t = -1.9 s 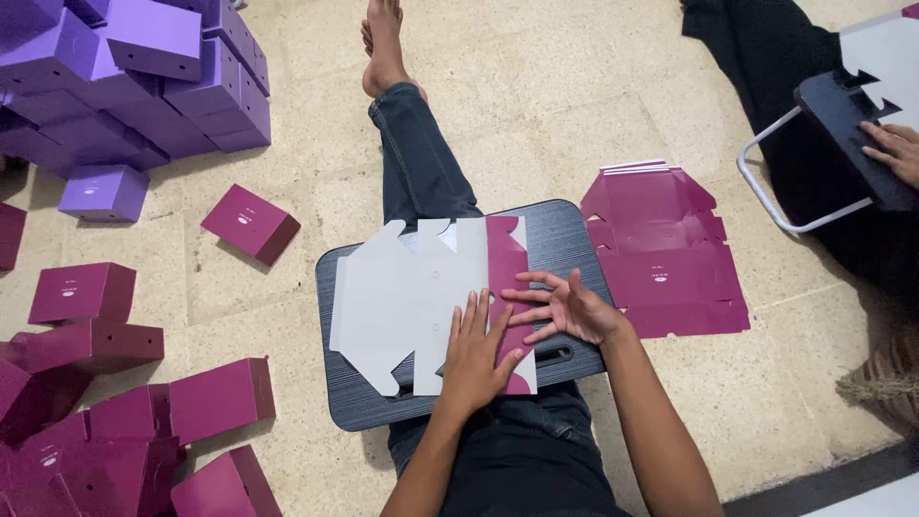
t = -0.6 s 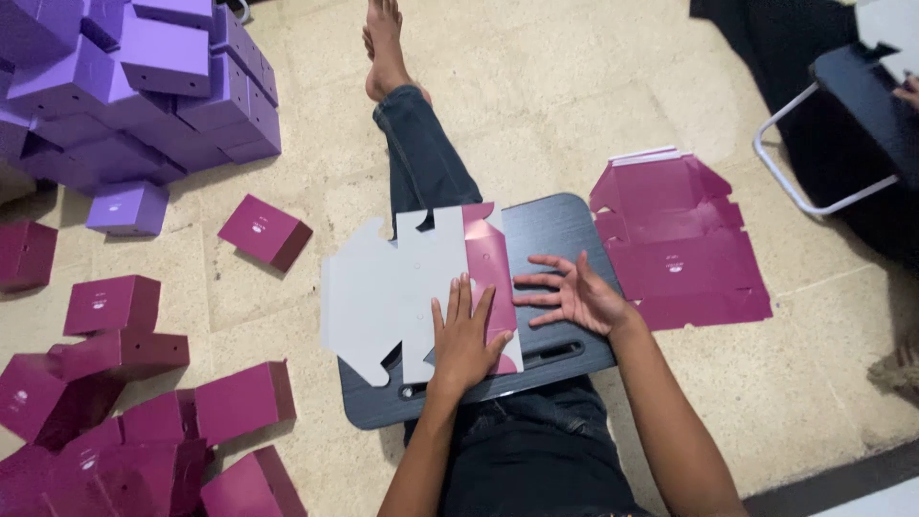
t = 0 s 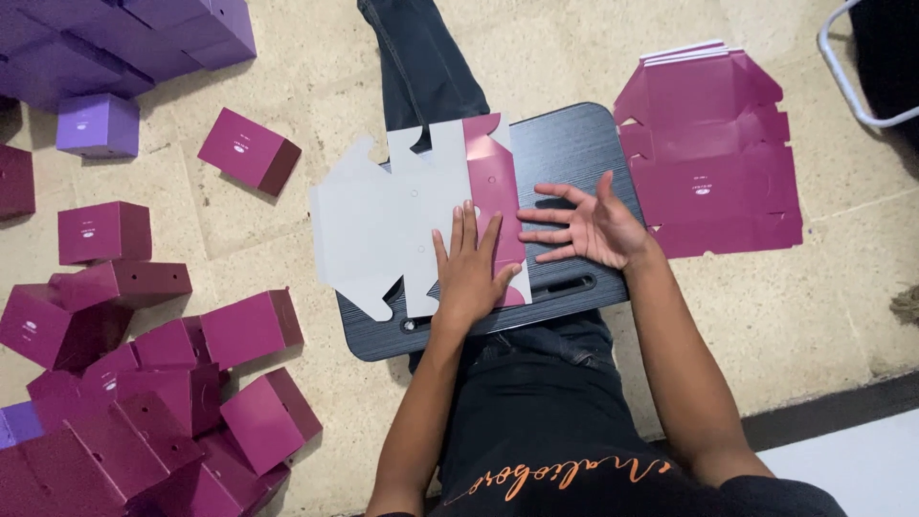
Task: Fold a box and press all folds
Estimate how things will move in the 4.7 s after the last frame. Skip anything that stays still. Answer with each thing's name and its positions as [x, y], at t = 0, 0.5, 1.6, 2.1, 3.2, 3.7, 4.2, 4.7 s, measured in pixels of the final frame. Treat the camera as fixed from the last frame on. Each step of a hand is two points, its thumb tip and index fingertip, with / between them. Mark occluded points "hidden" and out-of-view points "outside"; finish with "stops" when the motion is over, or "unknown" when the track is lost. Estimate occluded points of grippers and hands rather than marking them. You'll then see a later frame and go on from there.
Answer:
magenta and white cardboard box blank: [421, 223] [423, 226] [421, 266] [426, 197] [438, 184] [436, 190] stops
left hand: [522, 264]/[499, 213] [516, 280]/[502, 228] [511, 330]/[503, 278] [523, 253]/[502, 211] [509, 248]/[511, 207] [514, 255]/[511, 212] [514, 265]/[514, 219] [518, 268]/[480, 207]
right hand: [616, 166]/[534, 189] [619, 165]/[536, 182] [621, 160]/[547, 172] [594, 163]/[537, 176] [520, 219]/[531, 181] [516, 224]/[508, 204] [539, 195]/[534, 190] [546, 176]/[547, 170]

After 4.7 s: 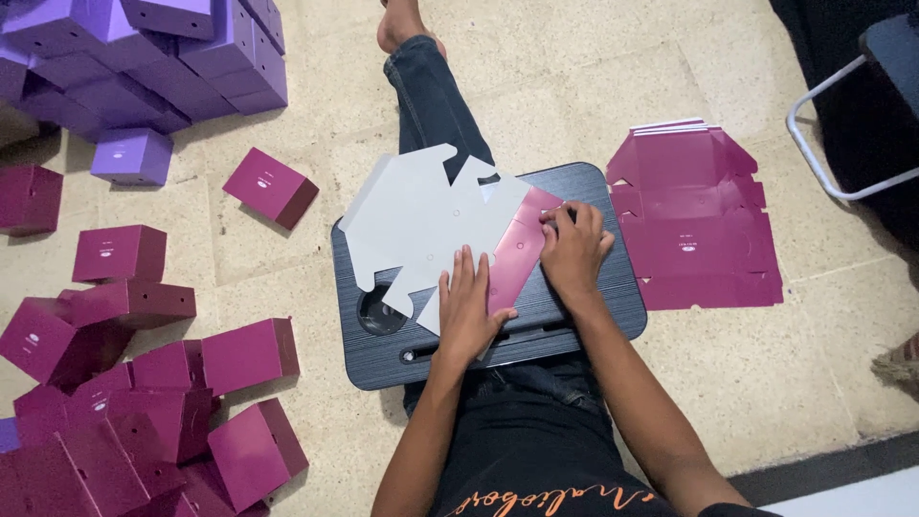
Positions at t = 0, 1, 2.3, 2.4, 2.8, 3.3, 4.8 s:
left hand: [517, 313]/[484, 254] [520, 298]/[480, 251] [523, 303]/[488, 251] [519, 298]/[488, 251] [517, 296]/[499, 262] [509, 291]/[499, 259] [508, 313]/[499, 270]
right hand: [546, 231]/[547, 225] [518, 234]/[527, 216] [533, 228]/[529, 219] [534, 227]/[529, 219] [531, 230]/[530, 220] [507, 279]/[505, 237] [539, 236]/[521, 222]

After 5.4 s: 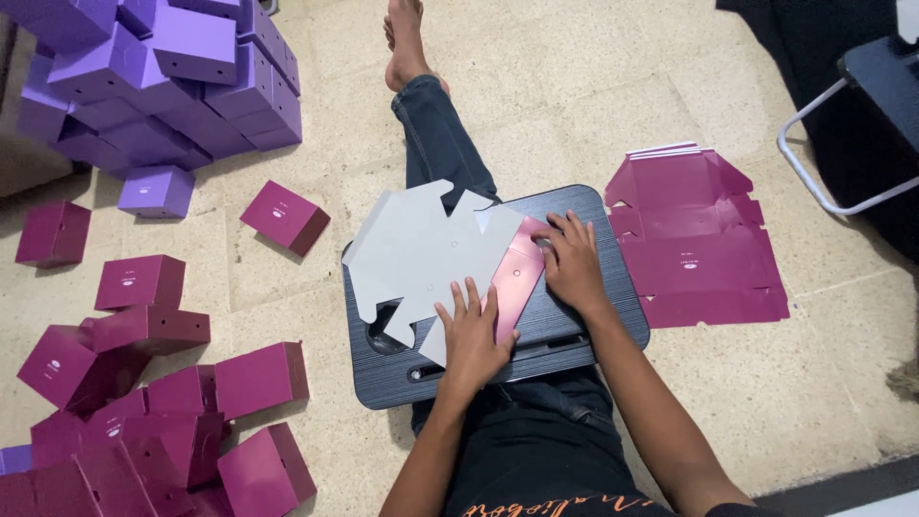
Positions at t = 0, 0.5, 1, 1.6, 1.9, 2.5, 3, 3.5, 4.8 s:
magenta and white cardboard box blank: [444, 271] [442, 271] [481, 271] [482, 272] [485, 263] [485, 259] [487, 261] [477, 271] [504, 236]
left hand: [519, 333]/[494, 288] [485, 307]/[493, 277] [460, 282]/[463, 248] [510, 301]/[485, 260] [513, 290]/[487, 251] [525, 300]/[489, 247] [524, 301]/[497, 252] [513, 318]/[493, 267] [538, 277]/[514, 231]
right hand: [545, 251]/[532, 238] [557, 238]/[568, 207] [521, 269]/[528, 238] [521, 282]/[517, 251] [520, 289]/[514, 252] [521, 291]/[513, 252] [523, 279]/[516, 249] [525, 269]/[517, 246] [527, 263]/[522, 239]

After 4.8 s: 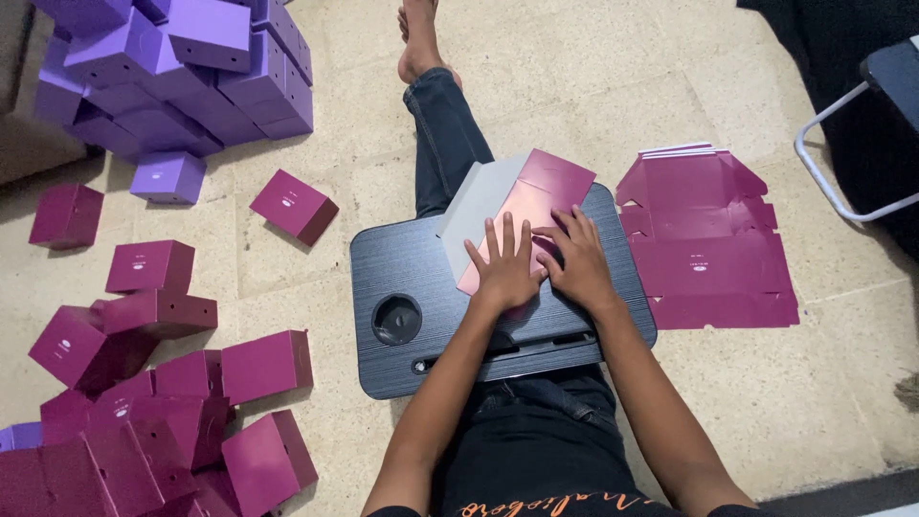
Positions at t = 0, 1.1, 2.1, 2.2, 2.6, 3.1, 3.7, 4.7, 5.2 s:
magenta and white cardboard box blank: [514, 230] [488, 263] [489, 264] [490, 265] [489, 269] [539, 184] [507, 283] [495, 288] [491, 284]
left hand: [547, 271]/[525, 224] [518, 320]/[505, 274] [526, 314]/[495, 267] [527, 313]/[489, 263] [522, 304]/[475, 239] [498, 262]/[504, 245] [442, 279]/[450, 285] [492, 298]/[468, 254] [492, 296]/[480, 258]
right hand: [536, 258]/[532, 233] [545, 245]/[547, 232] [545, 243]/[558, 222] [545, 241]/[560, 219] [546, 246]/[549, 240] [547, 243]/[548, 245] [646, 236]/[601, 198] [503, 299]/[500, 257] [534, 335]/[521, 289]

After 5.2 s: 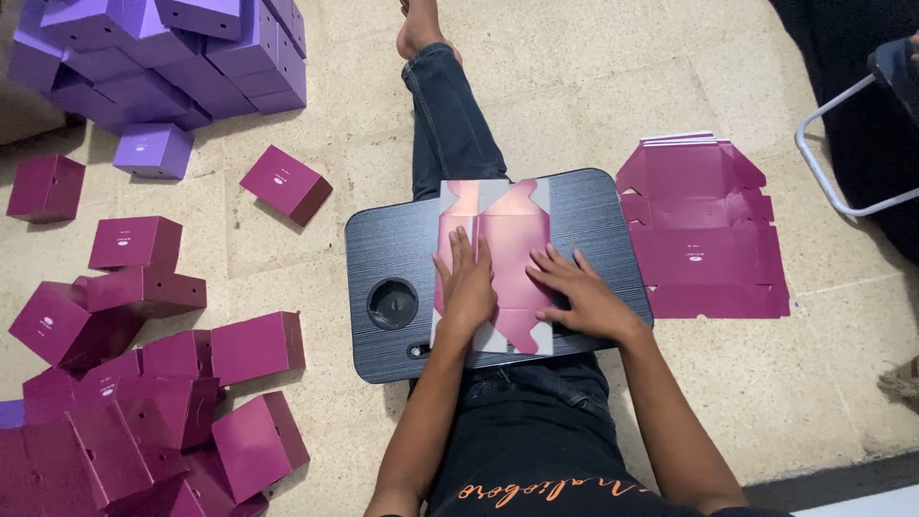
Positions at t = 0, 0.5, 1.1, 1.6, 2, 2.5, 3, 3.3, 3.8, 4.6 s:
magenta and white cardboard box blank: [492, 266] [502, 272] [513, 263] [514, 263] [512, 263] [510, 264] [507, 258] [506, 259] stops
left hand: [493, 278]/[481, 239] [541, 303]/[510, 250] [552, 307]/[536, 253] [553, 324]/[539, 259] [552, 324]/[538, 258] [551, 327]/[537, 259] [547, 323]/[531, 256] stops
right hand: [535, 318]/[523, 271] [550, 326]/[538, 290] [547, 328]/[551, 257] [555, 319]/[548, 265] [552, 319]/[545, 264] [553, 305]/[546, 266] [549, 291]/[536, 266] [554, 264]/[534, 248] [562, 257]/[544, 224] [558, 233]/[569, 199]

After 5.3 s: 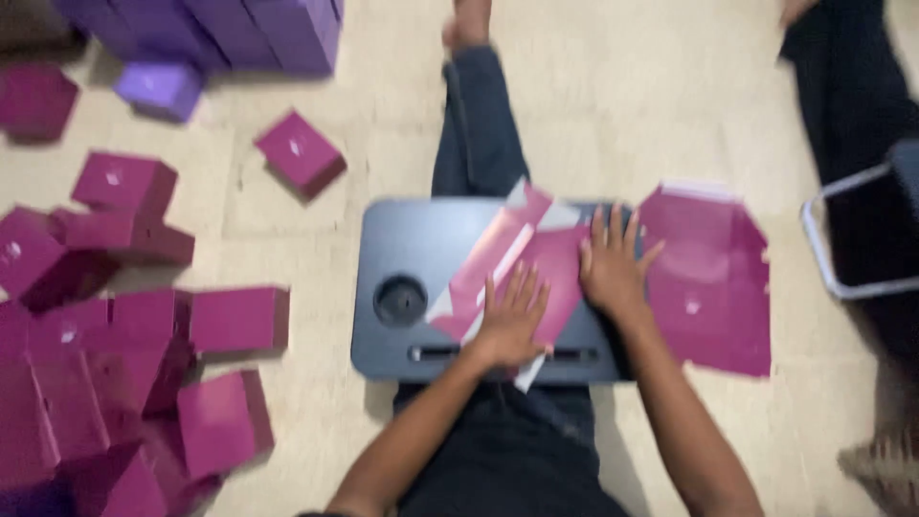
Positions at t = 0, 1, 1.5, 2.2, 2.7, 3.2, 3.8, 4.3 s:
magenta and white cardboard box blank: [517, 281] [514, 268] [513, 272] [513, 270] [512, 276] [520, 274] [600, 147] [523, 227]
left hand: [551, 351]/[547, 284] [545, 336]/[541, 272] [549, 340]/[544, 275] [549, 338]/[545, 274] [551, 335]/[549, 281] [528, 301]/[519, 257] [530, 170]/[573, 140] [491, 318]/[513, 319]
right hand: [583, 243]/[597, 212] [560, 279]/[576, 246] [563, 259]/[570, 228] [551, 302]/[559, 266] [565, 265]/[579, 235] [571, 264]/[584, 237] [569, 265]/[580, 241] [580, 273]/[573, 266]

